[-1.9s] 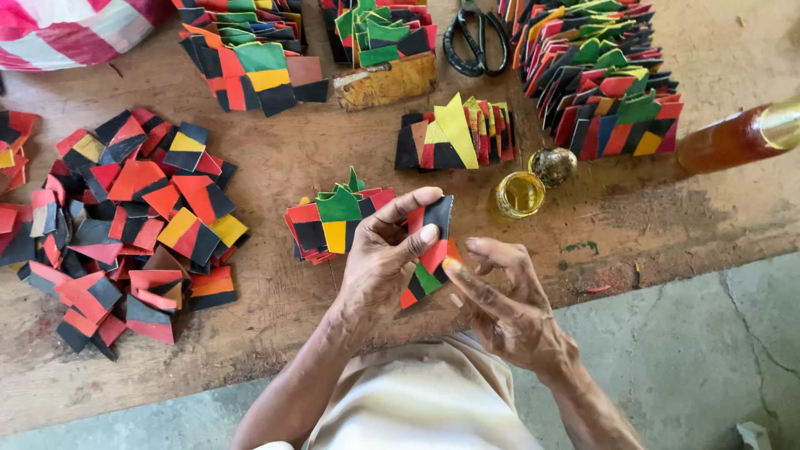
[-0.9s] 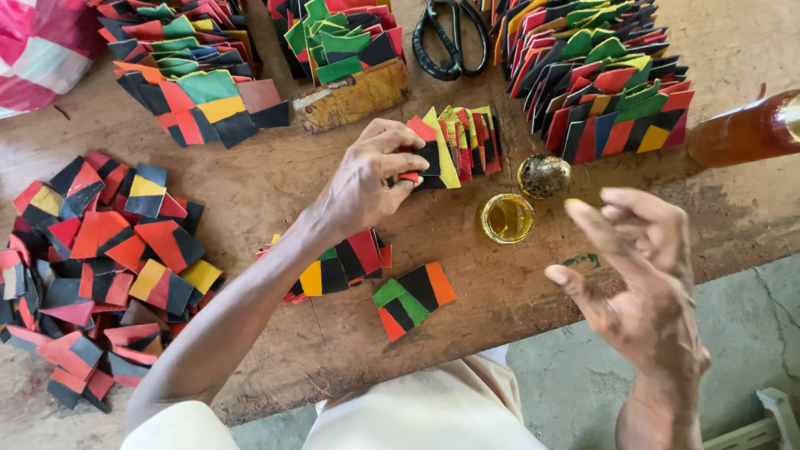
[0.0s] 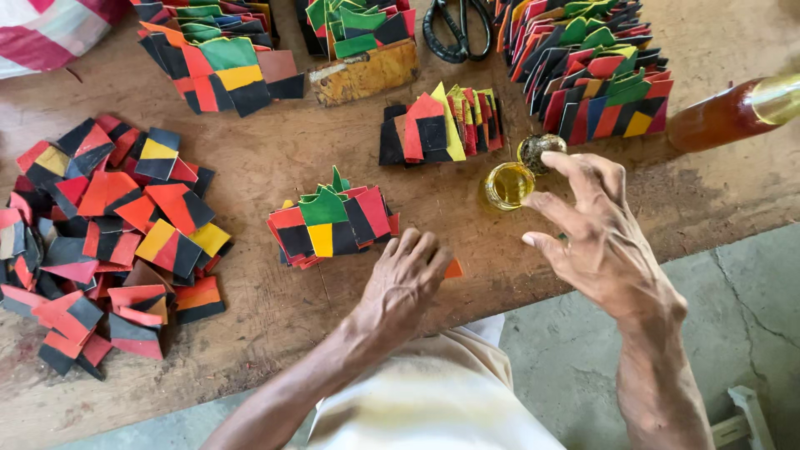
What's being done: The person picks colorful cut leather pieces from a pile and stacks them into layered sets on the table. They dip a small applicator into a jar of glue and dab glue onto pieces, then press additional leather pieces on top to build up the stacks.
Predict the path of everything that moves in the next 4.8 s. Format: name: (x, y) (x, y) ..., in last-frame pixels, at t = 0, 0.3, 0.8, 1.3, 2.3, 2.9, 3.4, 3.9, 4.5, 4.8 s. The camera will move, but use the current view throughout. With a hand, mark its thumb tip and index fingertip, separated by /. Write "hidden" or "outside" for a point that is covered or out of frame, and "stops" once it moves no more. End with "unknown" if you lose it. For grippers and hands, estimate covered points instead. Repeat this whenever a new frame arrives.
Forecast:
orange, black, green and red leather piece with yellow backing: (440, 269) (440, 259) (434, 241) (430, 224) (410, 136) (414, 127) (407, 123) stops
small stack of patchwork leather pieces: (330, 226) (330, 226) (330, 226) (330, 226) (330, 226) (330, 226) (341, 223) (366, 241) (410, 274) (408, 277)
small glass glue jar: (509, 186) (509, 186) (509, 186) (509, 186) (509, 186) (509, 186) (513, 190) (512, 209) (534, 222) (527, 225)
green, yellow, black and red leather piece: (328, 222) (328, 222) (328, 222) (328, 222) (328, 222) (328, 222) (335, 218) (360, 236) (405, 270) (402, 272)
left hand: (427, 287)/(444, 250) (436, 264)/(420, 219) (434, 253)/(429, 212) (431, 238)/(423, 196) (380, 159)/(390, 148) (373, 160)/(403, 153) (363, 228)/(346, 169) (389, 244)/(376, 185) (424, 275)/(406, 210) (426, 279)/(408, 209)
right hand: (534, 241)/(532, 204) (584, 256)/(627, 212) (461, 304)/(484, 224) (457, 293)/(458, 267) (520, 240)/(549, 189) (478, 231)/(547, 141) (483, 218)/(570, 140) (488, 218)/(577, 158) (498, 225)/(586, 167) (491, 239)/(582, 174)

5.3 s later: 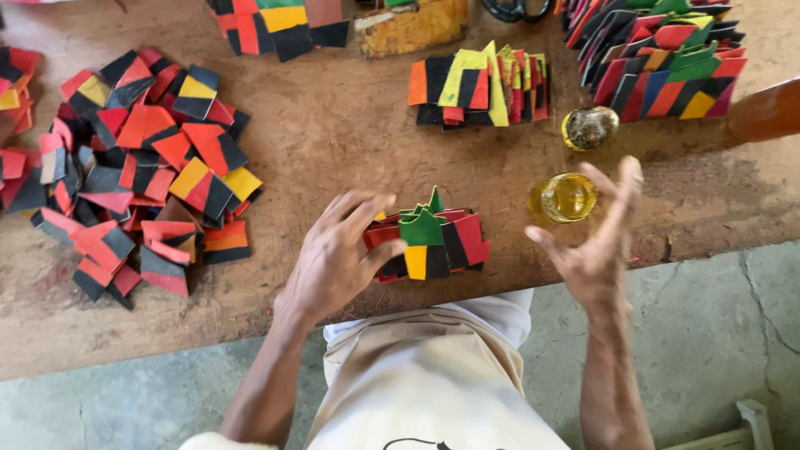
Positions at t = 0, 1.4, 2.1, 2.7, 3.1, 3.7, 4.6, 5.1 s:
small red and black leather piece: hidden (397, 205) (462, 214) (467, 215) (488, 181) (529, 159) (539, 151) (539, 151)
glue-encrusted yellow jar lid: (590, 127) (590, 127) (590, 127) (590, 127) (590, 127) (592, 153) (612, 144) (612, 144)
left hand: (399, 250)/(388, 198) (393, 224)/(388, 196) (450, 222)/(456, 189) (455, 218)/(458, 187) (462, 198)/(469, 181) (494, 187)/(512, 183) (395, 277)/(395, 219) (421, 280)/(432, 229)
right hand: (531, 229)/(637, 168) (588, 279)/(603, 245) (465, 289)/(484, 224) (461, 274)/(490, 209) (578, 204)/(644, 143) (577, 173)/(630, 98) (550, 267)/(565, 223) (580, 272)/(586, 230)

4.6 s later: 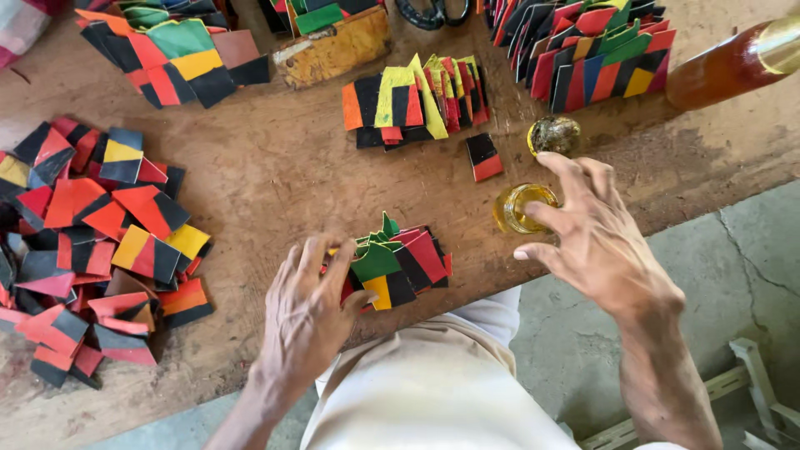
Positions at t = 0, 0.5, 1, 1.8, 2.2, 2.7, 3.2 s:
green, yellow, black and red leather piece: (382, 267) (382, 267) (384, 258) (378, 212) (406, 221) (403, 200) (411, 202)
left hand: (369, 299)/(358, 242) (396, 296)/(398, 244) (389, 293)/(443, 244) (379, 207)/(374, 185) (420, 216)/(425, 176) (421, 197)/(417, 157) (425, 199)/(422, 155)
right hand: (520, 261)/(529, 214) (549, 262)/(547, 221) (569, 256)/(583, 210) (502, 280)/(525, 210) (447, 288)/(460, 196) (447, 276)/(449, 229) (458, 255)/(453, 218)

